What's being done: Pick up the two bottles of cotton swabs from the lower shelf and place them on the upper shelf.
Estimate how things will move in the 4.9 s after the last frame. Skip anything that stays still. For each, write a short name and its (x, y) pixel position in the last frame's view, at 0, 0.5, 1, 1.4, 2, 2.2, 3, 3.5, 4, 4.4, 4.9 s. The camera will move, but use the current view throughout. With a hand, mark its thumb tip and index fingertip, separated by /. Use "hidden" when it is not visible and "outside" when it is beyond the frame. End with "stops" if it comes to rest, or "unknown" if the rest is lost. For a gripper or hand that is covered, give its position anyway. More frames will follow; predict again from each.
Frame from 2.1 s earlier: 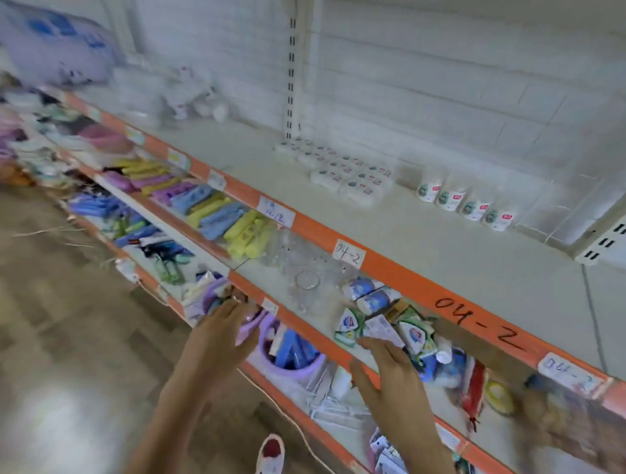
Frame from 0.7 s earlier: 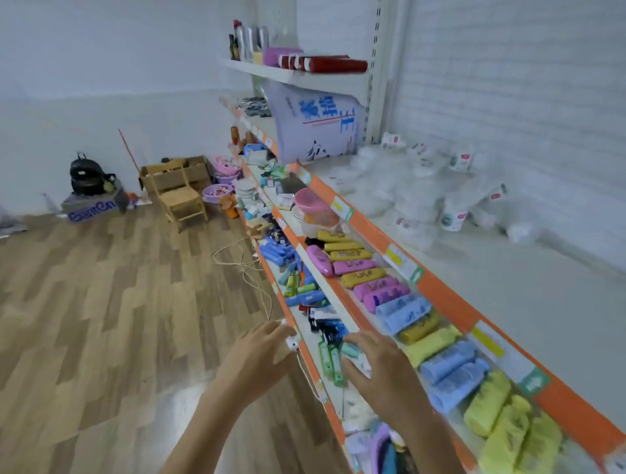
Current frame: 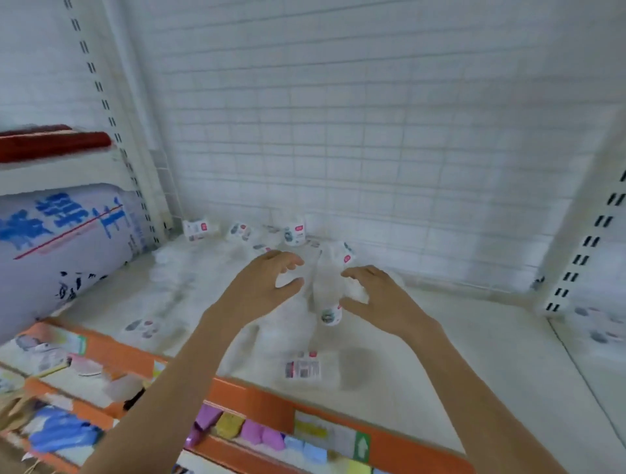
clear cotton swab bottle: hidden (340, 269) (326, 248) (298, 244) (313, 249) (311, 246) (434, 376) hidden hidden hidden hidden
clear cotton swab bottle: (330, 308) (332, 306) (352, 251) (352, 237) (349, 246) (355, 249) (514, 446) hidden hidden hidden hidden
left hand: (303, 279)/(302, 264) (327, 275)/(351, 265) (331, 261)/(333, 234) (288, 232)/(305, 229) (319, 216)/(323, 230) (319, 219)/(319, 234) (459, 347)/(475, 348) unknown
right hand: (338, 299)/(339, 270) (312, 308)/(323, 273) (340, 243)/(348, 240) (347, 225)/(344, 226) (347, 218)/(331, 231) (352, 224)/(355, 227) (523, 435)/(527, 387) unknown

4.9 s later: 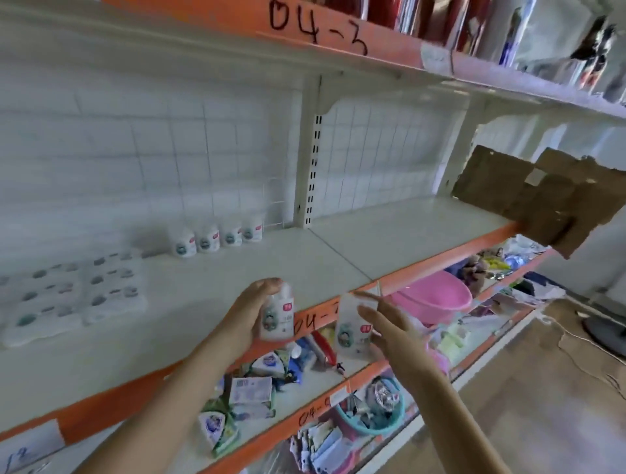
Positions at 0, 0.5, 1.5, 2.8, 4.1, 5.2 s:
clear cotton swab bottle: (277, 313) (255, 270) (238, 238) stops
clear cotton swab bottle: (354, 324) (321, 259) (264, 232) stops
left hand: (290, 286)/(290, 285) (261, 254)/(249, 244) (252, 234)/(226, 221) (245, 252)/(227, 244) (244, 253)/(225, 244) (244, 278)/(236, 269)
right hand: (355, 309)/(353, 294) (323, 251)/(318, 237) (268, 233)/(268, 217) (261, 248)/(267, 232) (260, 247)/(268, 231) (300, 269)/(291, 257)

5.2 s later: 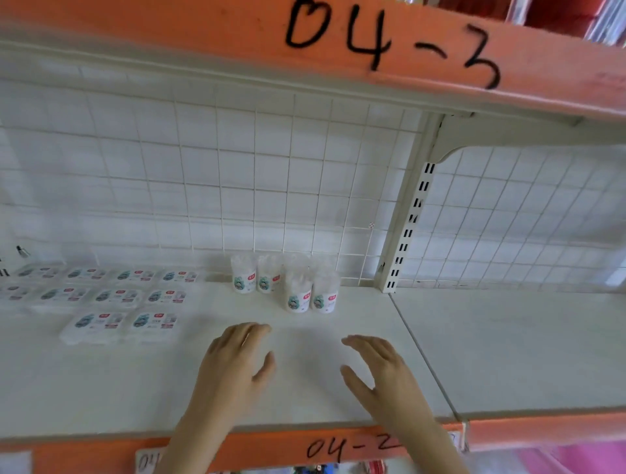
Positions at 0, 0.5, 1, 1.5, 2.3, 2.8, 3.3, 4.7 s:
left hand: (268, 356)/(268, 337) outside unknown
right hand: (343, 367)/(339, 342) outside unknown

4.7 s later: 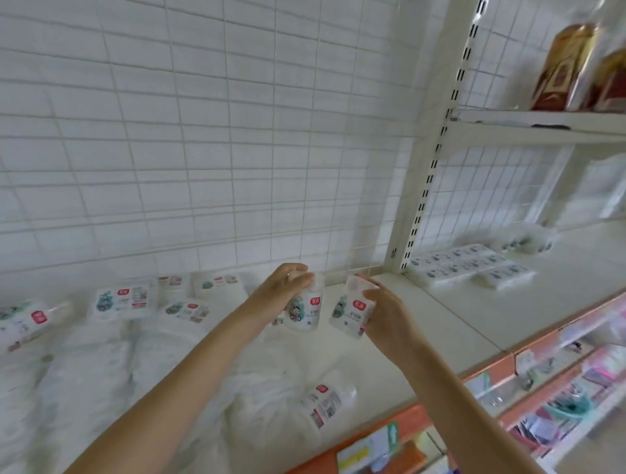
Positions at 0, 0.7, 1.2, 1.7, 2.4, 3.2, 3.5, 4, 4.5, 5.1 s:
clear cotton swab bottle: (305, 302) (306, 300) (428, 325) outside outside (584, 262) (565, 256) (534, 251) (529, 250) (523, 248)
clear cotton swab bottle: (353, 306) (349, 305) (489, 350) outside outside outside (587, 253) (534, 248) (532, 249) (525, 247)
left hand: (313, 274)/(313, 269) (318, 273)/(319, 282) (461, 301)/(443, 298) outside outside (598, 253)/(582, 248) (578, 245)/(557, 241) (546, 241)/(525, 233) (538, 244)/(521, 236) (532, 242)/(516, 234)
right hand: (357, 297)/(348, 283) (345, 284)/(343, 271) (496, 312)/(485, 309) outside outside outside (606, 245)/(590, 236) (551, 241)/(533, 231) (547, 242)/(534, 234) (543, 239)/(530, 231)

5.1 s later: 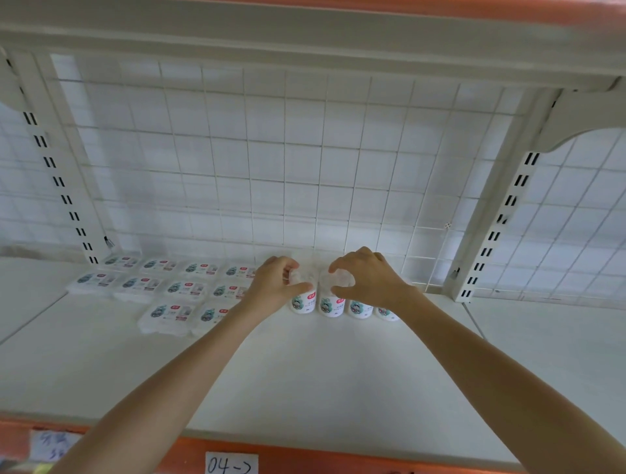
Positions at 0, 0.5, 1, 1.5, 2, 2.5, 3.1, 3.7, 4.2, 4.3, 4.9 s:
left hand: (311, 285)/(298, 265) (311, 284)/(300, 263) (310, 283)/(298, 261) (277, 343)/(276, 320) outside unknown
right hand: (330, 286)/(327, 267) (329, 285)/(329, 267) (331, 273)/(334, 262) (322, 343)/(321, 319) outside unknown

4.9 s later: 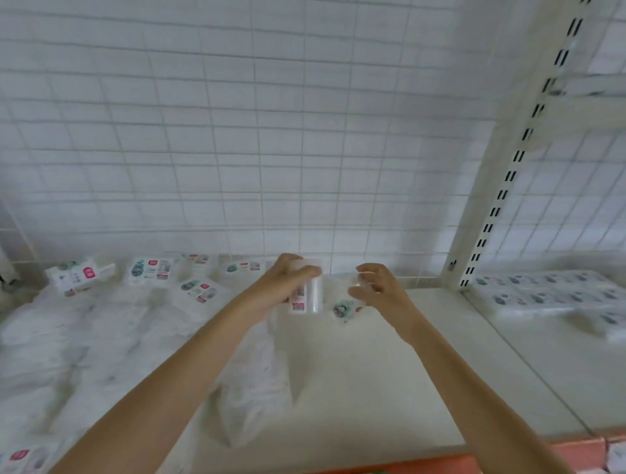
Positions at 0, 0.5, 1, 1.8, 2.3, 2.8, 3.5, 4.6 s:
clear cotton swab bottle: (306, 288) (306, 295) (322, 316) (337, 302) outside outside outside outside
clear cotton swab bottle: (352, 301) (343, 290) (354, 317) (412, 347) outside outside outside outside
left hand: (326, 270)/(314, 267) (336, 273)/(323, 284) (328, 298)/(330, 285) (354, 283)/(348, 274) outside outside outside outside
right hand: (347, 289)/(354, 270) (334, 271)/(338, 259) (360, 308)/(353, 288) (419, 325)/(411, 313) outside unknown

